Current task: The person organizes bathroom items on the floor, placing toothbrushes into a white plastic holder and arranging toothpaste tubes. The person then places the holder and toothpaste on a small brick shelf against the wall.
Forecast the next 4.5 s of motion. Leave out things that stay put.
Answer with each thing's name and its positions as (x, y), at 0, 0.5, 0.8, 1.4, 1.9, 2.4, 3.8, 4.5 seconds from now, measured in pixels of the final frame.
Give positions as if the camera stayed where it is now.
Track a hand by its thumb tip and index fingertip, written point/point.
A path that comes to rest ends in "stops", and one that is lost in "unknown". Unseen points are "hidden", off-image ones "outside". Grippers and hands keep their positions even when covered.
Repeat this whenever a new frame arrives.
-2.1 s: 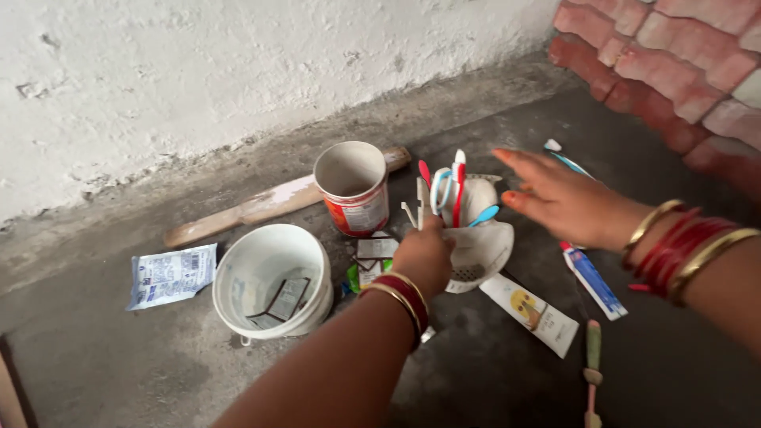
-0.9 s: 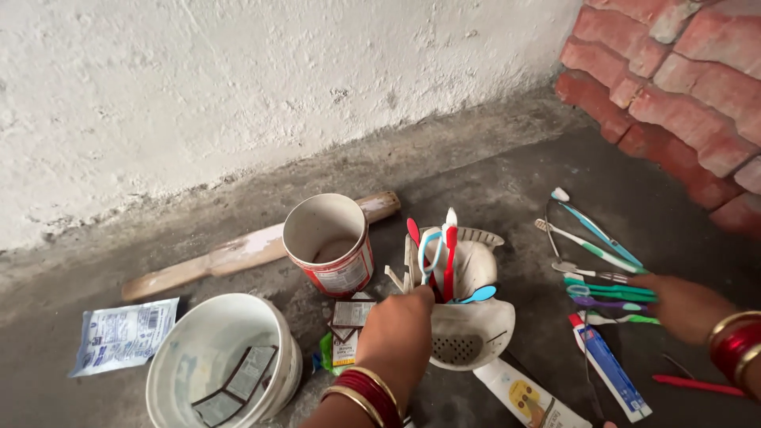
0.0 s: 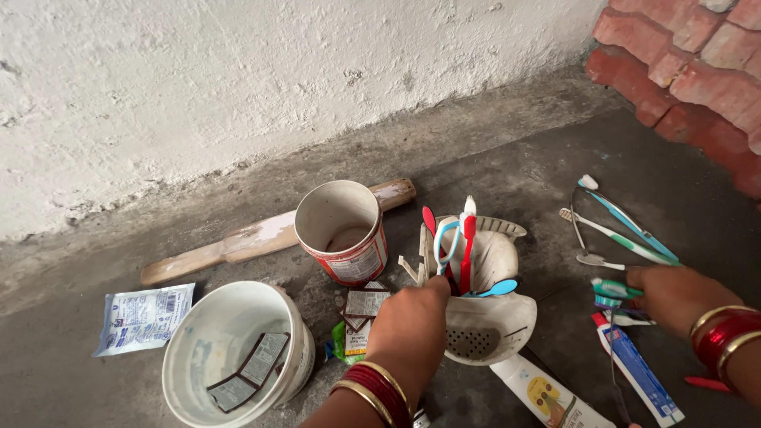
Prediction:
teal toothbrush with white bristles: (630, 289) (644, 182) (606, 134) (499, 211) (459, 306) (471, 286) stops
green toothbrush with blue-white bristles: (643, 259) (651, 202) (619, 150) (533, 226) (534, 238) (495, 222) (485, 259) (485, 259)
white and brown striped toothbrush: (618, 265) (618, 265) (618, 265) hidden hidden hidden (655, 276) (671, 138)
left hand: (426, 312)/(434, 301) (431, 306)/(438, 295) (432, 308)/(439, 294) (432, 307)/(441, 291) (430, 312)/(439, 294) (433, 309)/(442, 293) (440, 289)/(454, 275) (435, 292)/(448, 272)
right hand: (645, 302)/(636, 296) (658, 140)/(666, 142) (634, 101)/(628, 93) (523, 190)/(507, 175) (514, 206)/(491, 181) (495, 183)/(487, 110) (607, 292)/(604, 275) (720, 95)/(692, 128)

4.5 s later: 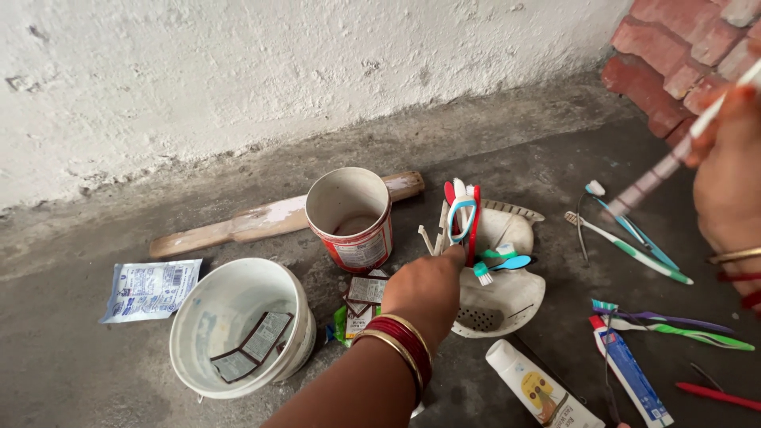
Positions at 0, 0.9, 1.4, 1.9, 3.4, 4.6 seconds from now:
white and brown striped toothbrush: (684, 149) (502, 213) (491, 213) stops
white toothbrush with green grip: (628, 248) hidden hidden (615, 236) (619, 268) (504, 213)
left hand: (440, 283)/(453, 264) (440, 284)/(453, 262) (441, 281)/(455, 254) (438, 280)/(454, 259) (441, 281)/(454, 260) (440, 282)/(453, 249)
right hand: (735, 108)/(706, 139) (506, 191)/(506, 170) (501, 201)/(507, 176) (613, 237)/(614, 223) (617, 284)/(601, 232) (504, 193)/(522, 133)

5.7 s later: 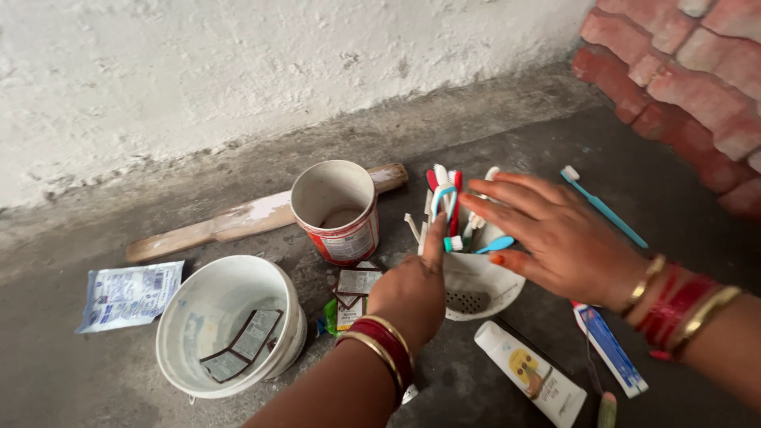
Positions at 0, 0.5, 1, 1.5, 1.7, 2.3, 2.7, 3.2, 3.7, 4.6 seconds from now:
pink and olive green toothbrush: (608, 411) (608, 411) outside (595, 412) (621, 328) (489, 204) (456, 285) (482, 294) (505, 302) (505, 302)
red toothbrush: (709, 367) (709, 367) (709, 367) (709, 367) (709, 367) (709, 367) (709, 367) (709, 367) (709, 367) (672, 364)
left hand: (424, 282)/(428, 211) (540, 335)/(538, 247) outside/(623, 365) (609, 418)/(603, 371) (623, 408)/(623, 349) (486, 219)/(498, 176) (447, 263)/(468, 230) (472, 269)/(474, 222) (615, 356)/(662, 292) (640, 381)/(683, 330)
right hand: (491, 260)/(470, 200) (630, 381)/(592, 348) outside (612, 378)/(594, 349) (625, 334)/(615, 302) (482, 268)/(487, 248) (486, 284)/(491, 272) (627, 263)/(631, 257) (760, 332)/(753, 328) (713, 415)/(695, 392)

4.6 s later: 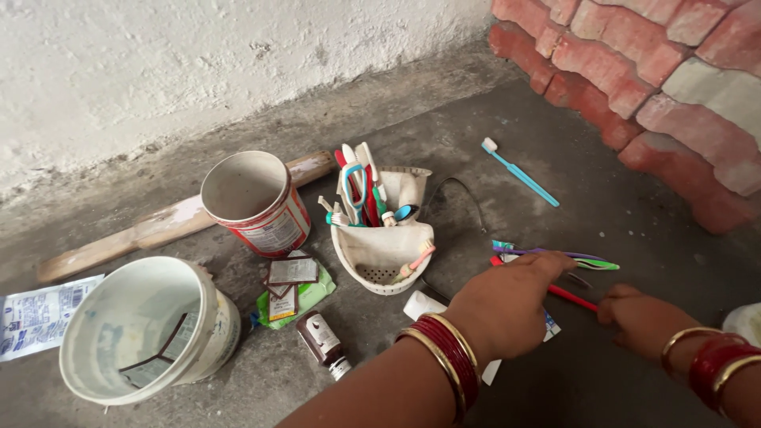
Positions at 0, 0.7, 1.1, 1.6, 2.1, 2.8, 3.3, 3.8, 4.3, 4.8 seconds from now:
red toothbrush: (585, 303) (485, 178) (415, 197) (360, 212) (405, 267) stops
purple toothbrush: (553, 253) (553, 253) (553, 253) (553, 253) (522, 244) (503, 259) (528, 219) (367, 211) (331, 253) (357, 269)
left hand: (533, 311)/(566, 261) (499, 234)/(506, 199) (378, 133)/(374, 120) (377, 223)/(368, 197) (347, 218)/(325, 185) (344, 264)/(357, 198) (355, 261)/(356, 206) (345, 250)/(360, 197) (333, 258)/(355, 189) (344, 257)/(359, 186)
right hand: (620, 343)/(607, 325) (511, 172)/(498, 155) (467, 176)/(455, 177) (616, 191)/(599, 193) (540, 247)/(535, 232) (522, 272)/(516, 257) (537, 231)/(545, 225) (478, 175)/(475, 132) (359, 259)/(348, 242) (398, 259)/(372, 223)

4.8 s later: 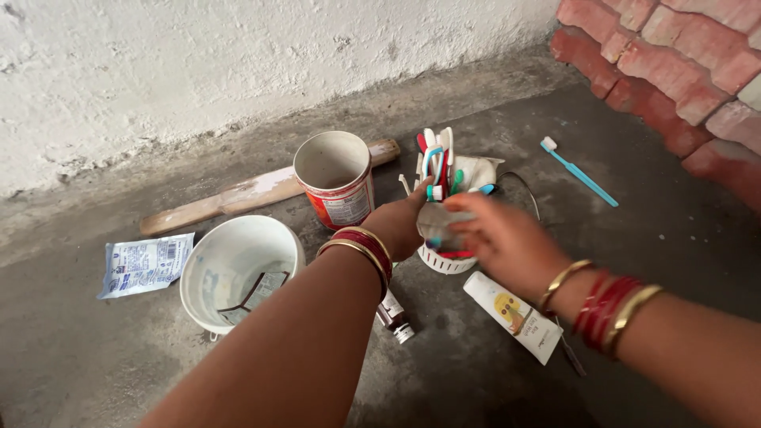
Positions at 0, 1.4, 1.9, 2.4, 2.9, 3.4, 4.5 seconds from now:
lime green and white toothbrush: hidden (601, 258) (594, 168) (459, 231) (444, 231) (485, 222) (485, 222)
light blue toothbrush: (579, 174) (579, 174) (579, 174) (579, 174) (579, 174) (579, 174) (562, 184)
left hand: (409, 237)/(428, 173) (421, 208)/(419, 211) (422, 210)/(420, 211) (422, 213)/(423, 212) (416, 213)/(426, 206) (423, 209)/(428, 207) (426, 209)/(438, 202)
right hand: (471, 239)/(450, 204) (589, 281)/(583, 249) (622, 139)/(644, 103) (469, 222)/(448, 203) (457, 241)/(436, 192) (602, 173)/(601, 149) (560, 202)/(564, 189)

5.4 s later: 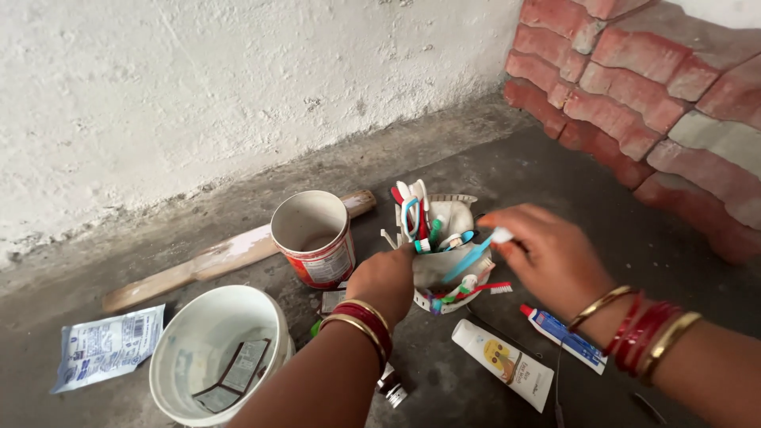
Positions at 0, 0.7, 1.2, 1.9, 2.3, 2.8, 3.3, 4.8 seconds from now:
light blue toothbrush: (472, 257) (462, 272) stops
blue toothpaste tube with red cap: (566, 339) (566, 339) (566, 339) (536, 288) (529, 196) (436, 276) (432, 268) (436, 293)
right hand: (500, 241)/(485, 220) (524, 270)/(513, 226) (554, 316)/(535, 285) (542, 274)/(531, 251) (555, 185)/(559, 164) (448, 265)/(435, 242) (439, 254)/(441, 238) (523, 297)/(519, 291)

